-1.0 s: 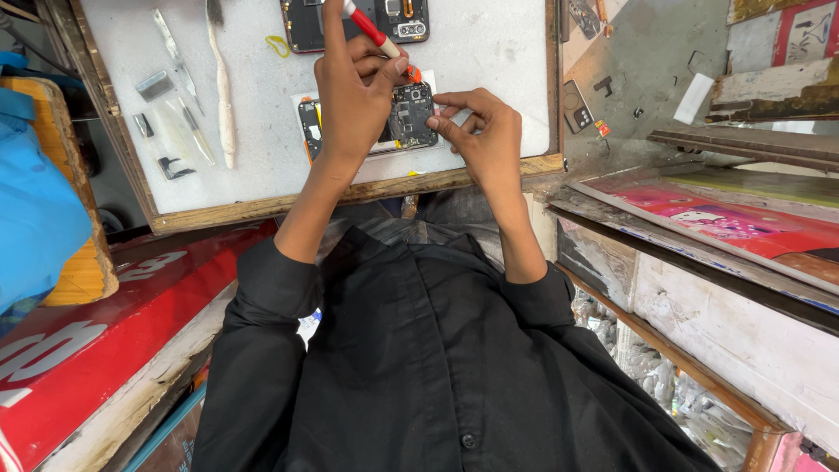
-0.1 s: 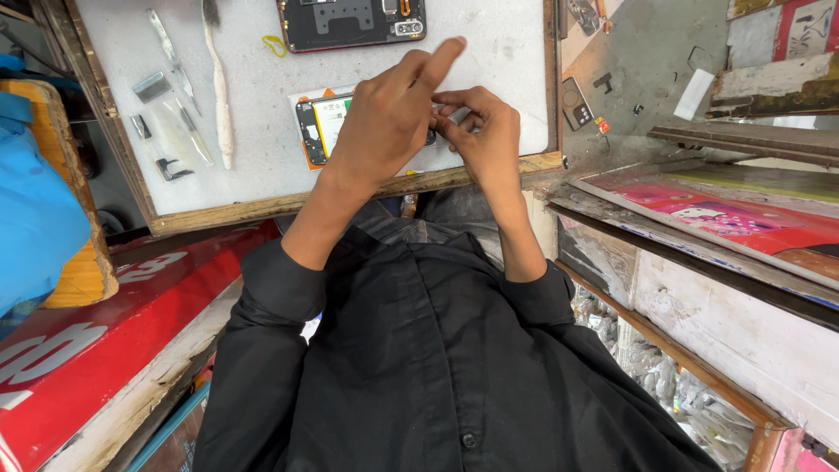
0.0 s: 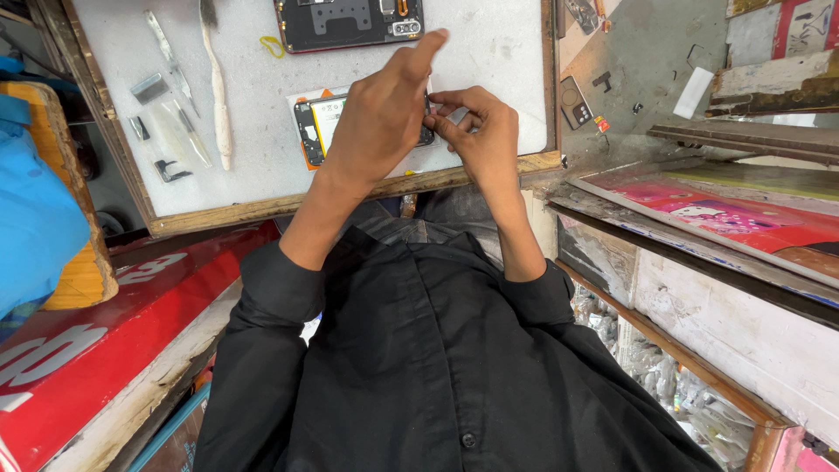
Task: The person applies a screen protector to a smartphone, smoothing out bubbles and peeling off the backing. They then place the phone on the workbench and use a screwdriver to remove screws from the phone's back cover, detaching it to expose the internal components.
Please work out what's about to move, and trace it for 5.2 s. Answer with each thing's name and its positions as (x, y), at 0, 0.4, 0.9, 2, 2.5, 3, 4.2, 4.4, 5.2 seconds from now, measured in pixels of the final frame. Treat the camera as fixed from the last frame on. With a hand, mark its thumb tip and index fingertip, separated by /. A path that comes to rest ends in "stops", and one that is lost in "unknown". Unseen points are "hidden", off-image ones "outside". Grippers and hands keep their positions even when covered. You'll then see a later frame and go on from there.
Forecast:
red and white screwdriver with orange tip: hidden hidden hidden (382, 56) hidden hidden hidden hidden (403, 77)
left hand: (422, 84)/(436, 30) (429, 92)/(458, 53) (414, 85)/(456, 42) (396, 59)/(351, 8) (427, 106)/(461, 47) (432, 93)/(459, 58) (426, 96)/(461, 36) (423, 80)/(454, 37) (415, 86)/(399, 32)
right hand: (427, 122)/(432, 98) (428, 120)/(435, 97) (428, 120)/(434, 99) (426, 121)/(433, 97) (428, 119)/(436, 100) (428, 121)/(434, 98) (434, 117)/(438, 99) (430, 121)/(436, 99) (431, 117)/(440, 83)

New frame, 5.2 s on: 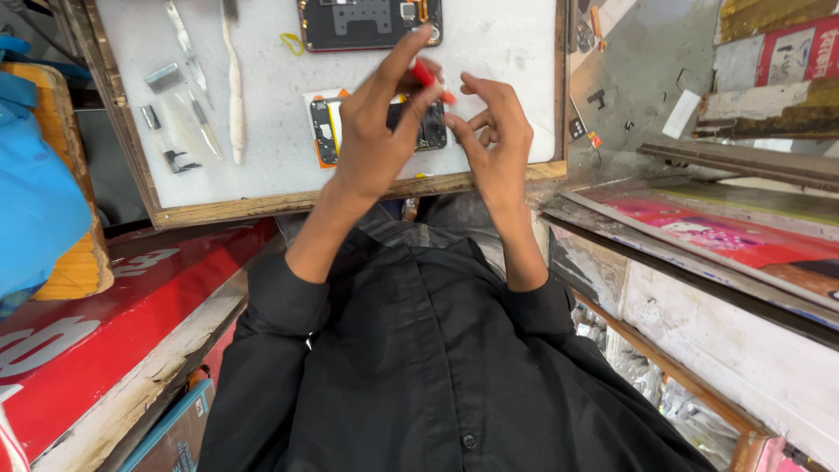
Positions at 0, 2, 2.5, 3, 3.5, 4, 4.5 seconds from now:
red and white screwdriver with orange tip: (429, 80) (479, 77) (477, 74) (430, 93) (304, 93) (307, 102) (235, 115)
right hand: (446, 121)/(457, 89) (469, 98)/(463, 98) (468, 95)/(464, 91) (437, 115)/(433, 100) (433, 100)/(437, 87) (462, 102)/(462, 96) (369, 121)/(368, 109)

